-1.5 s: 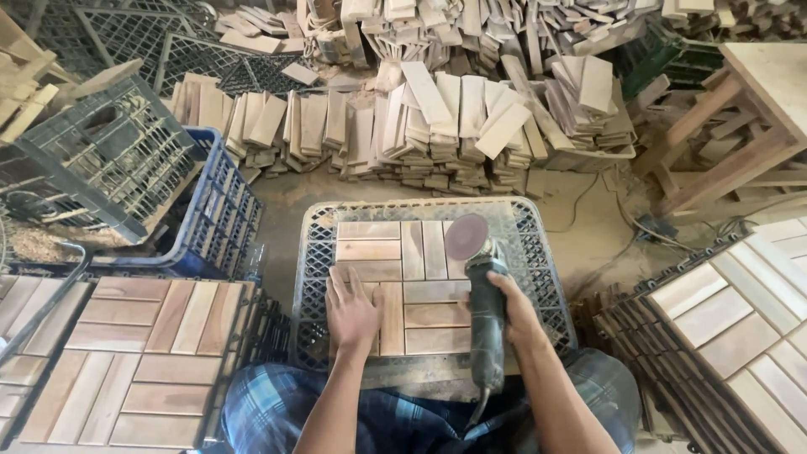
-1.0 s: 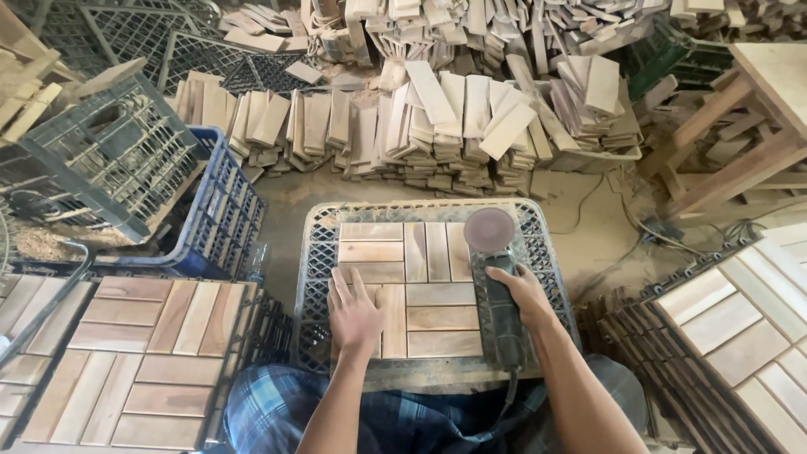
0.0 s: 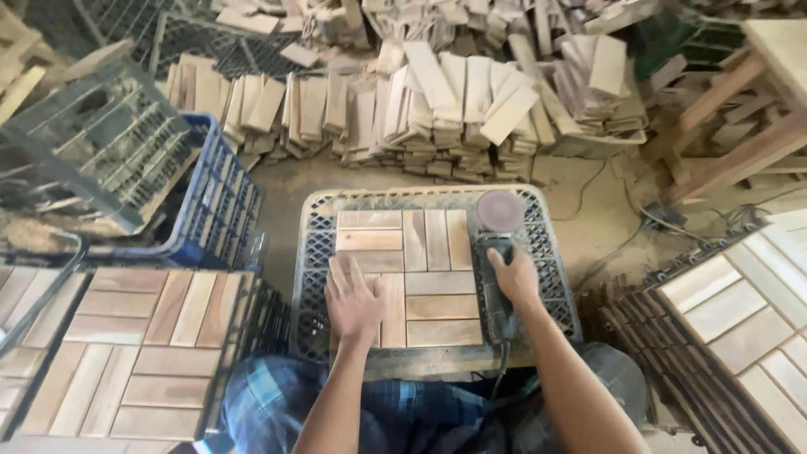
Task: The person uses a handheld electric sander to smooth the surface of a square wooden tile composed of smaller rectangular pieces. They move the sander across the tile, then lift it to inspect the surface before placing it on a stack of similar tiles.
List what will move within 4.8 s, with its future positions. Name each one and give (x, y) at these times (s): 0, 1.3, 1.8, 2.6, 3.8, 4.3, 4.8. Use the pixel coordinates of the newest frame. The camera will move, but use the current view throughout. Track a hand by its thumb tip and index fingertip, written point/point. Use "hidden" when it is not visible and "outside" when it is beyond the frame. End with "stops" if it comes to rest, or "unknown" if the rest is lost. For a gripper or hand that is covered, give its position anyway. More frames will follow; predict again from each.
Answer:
pale square wooden slat tile: (405, 274) (399, 286) (414, 299) (414, 270) (442, 242) (438, 255) (430, 244)
left hand: (377, 282)/(351, 260) (315, 269)/(313, 279) (306, 278)/(309, 284) (298, 262)/(305, 273) (337, 237)/(344, 252) (338, 244)/(343, 262) (306, 243)/(318, 231)
right hand: (490, 250)/(506, 250) (460, 294)/(483, 261) (495, 263)/(532, 213) (487, 272)/(526, 222) (509, 209)/(554, 167) (515, 193)/(547, 151) (539, 271)/(517, 264)

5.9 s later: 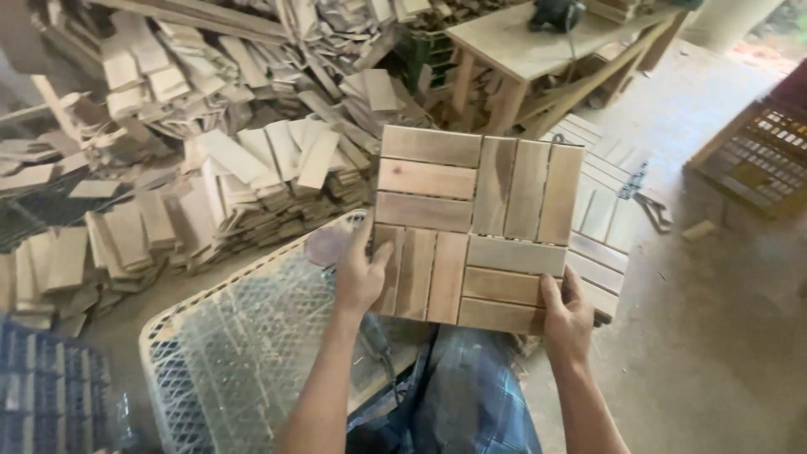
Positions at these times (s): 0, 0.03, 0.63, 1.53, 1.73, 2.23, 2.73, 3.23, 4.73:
pale square wooden slat tile: (470, 232) (489, 227) (563, 213) (567, 212) (566, 213) (568, 210) (565, 211) (487, 275) (487, 275)
left hand: (387, 236)/(372, 206) (402, 230)/(389, 198) (485, 208)/(484, 191) (481, 249)/(469, 223) (479, 252)/(469, 222) (475, 251)/(468, 220) (479, 250)/(467, 222) (394, 264)/(378, 242) outside
right hand: (542, 275)/(551, 255) (556, 274)/(566, 256) (614, 277)/(605, 270) (589, 310)/(631, 294) (586, 313)/(627, 293) (592, 316)/(623, 293) (595, 314)/(623, 292) (442, 305)/(450, 265) outside

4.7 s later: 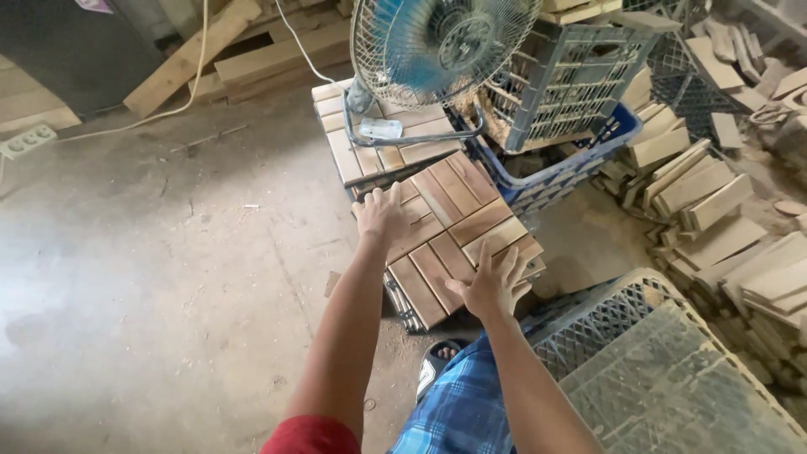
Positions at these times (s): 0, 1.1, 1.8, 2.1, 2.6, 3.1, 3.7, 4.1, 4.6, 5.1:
reddish square wooden slat tile: (446, 231) (433, 210) (741, 393) outside outside outside outside (670, 431) (680, 445) outside
left hand: (405, 214)/(396, 186) (370, 188)/(351, 189) (497, 275)/(494, 282) (658, 389)/(660, 371) (678, 418)/(690, 441) (698, 393)/(712, 405) (658, 352)/(656, 343) (559, 332)/(553, 330) (568, 346)/(560, 334) (589, 360)/(577, 346)
right hand: (449, 282)/(486, 244) (497, 237)/(563, 218) outside outside outside outside outside outside outside outside

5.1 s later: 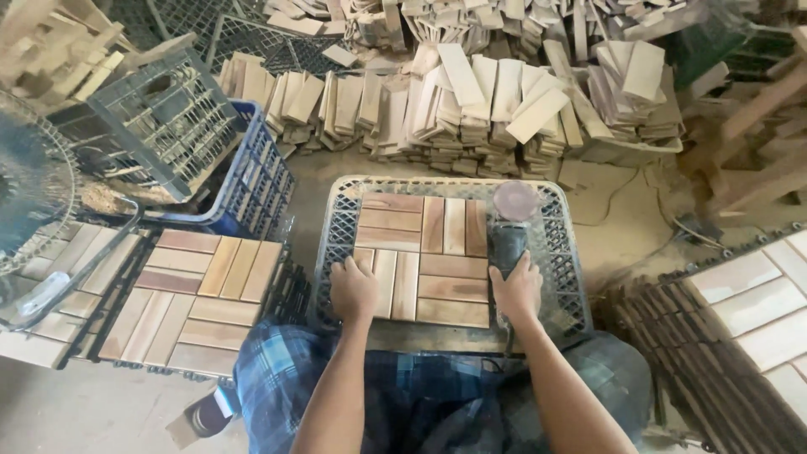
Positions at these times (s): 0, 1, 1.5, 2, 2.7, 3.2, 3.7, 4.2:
handheld electric disc sander: (509, 255) (524, 257) (506, 253) (489, 253) (498, 266) (487, 270) (490, 265) (525, 264)
reddish square wooden slat tile: (420, 255) (430, 254) (430, 254) (430, 254) (430, 254) (430, 254) (430, 254) (438, 259)
left hand: (359, 263)/(352, 263) (371, 269)/(358, 262) (391, 266)/(377, 247) (424, 270)/(408, 242) (418, 267)/(406, 243) (418, 266)/(406, 242) (418, 271)/(406, 244) (427, 276)/(409, 253)
right hand: (494, 268)/(530, 254) (501, 268)/(515, 263) (492, 268)/(524, 255) (477, 264)/(506, 251) (503, 242)/(512, 235) (502, 242)/(509, 229) (498, 229)/(499, 228) (505, 227)/(541, 213)

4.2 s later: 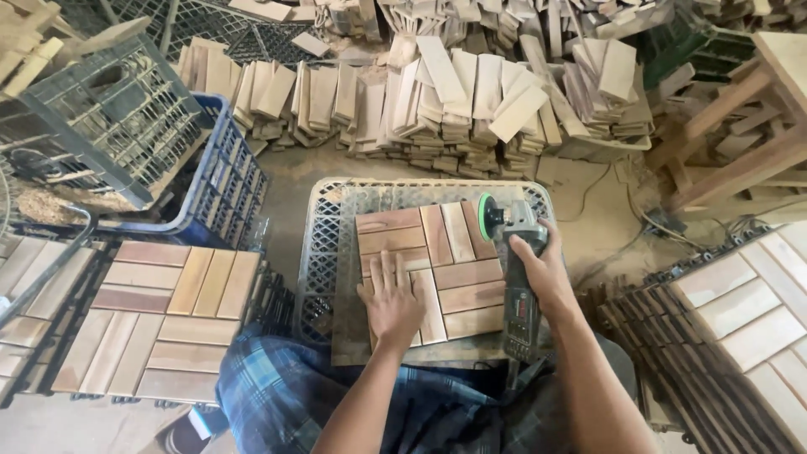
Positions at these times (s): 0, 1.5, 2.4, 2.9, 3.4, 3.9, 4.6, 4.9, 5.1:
handheld electric disc sander: (521, 271) (467, 285) (481, 273) (463, 268) (455, 269) (460, 260) (458, 252) stops
left hand: (418, 283)/(399, 259) (412, 282)/(392, 254) (405, 279)/(386, 251) (400, 275)/(378, 246) stops
right hand: (501, 234)/(535, 218) (435, 278)/(456, 244) (452, 262)/(474, 221) (434, 258)/(454, 222) (426, 257)/(446, 221) (430, 246)/(450, 212) (428, 239)/(447, 206) (437, 234)/(456, 203) (429, 234)/(449, 203)

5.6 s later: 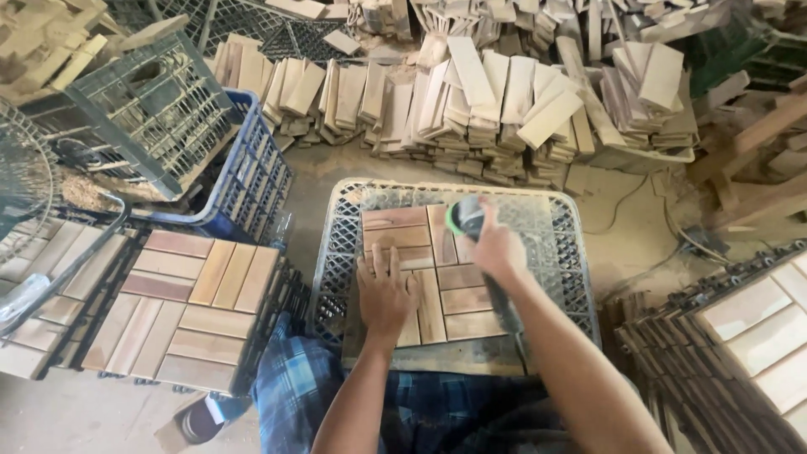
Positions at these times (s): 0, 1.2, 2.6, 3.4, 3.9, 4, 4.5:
handheld electric disc sander: (488, 259) (494, 244) (479, 238) (498, 243) (509, 254) (488, 256) (499, 270)
right hand: (460, 239)/(481, 208) (466, 227)/(493, 197) (453, 220)/(473, 191) (471, 223)/(499, 194) (486, 230)/(515, 197) (464, 239)/(487, 208) (473, 254)/(503, 220)

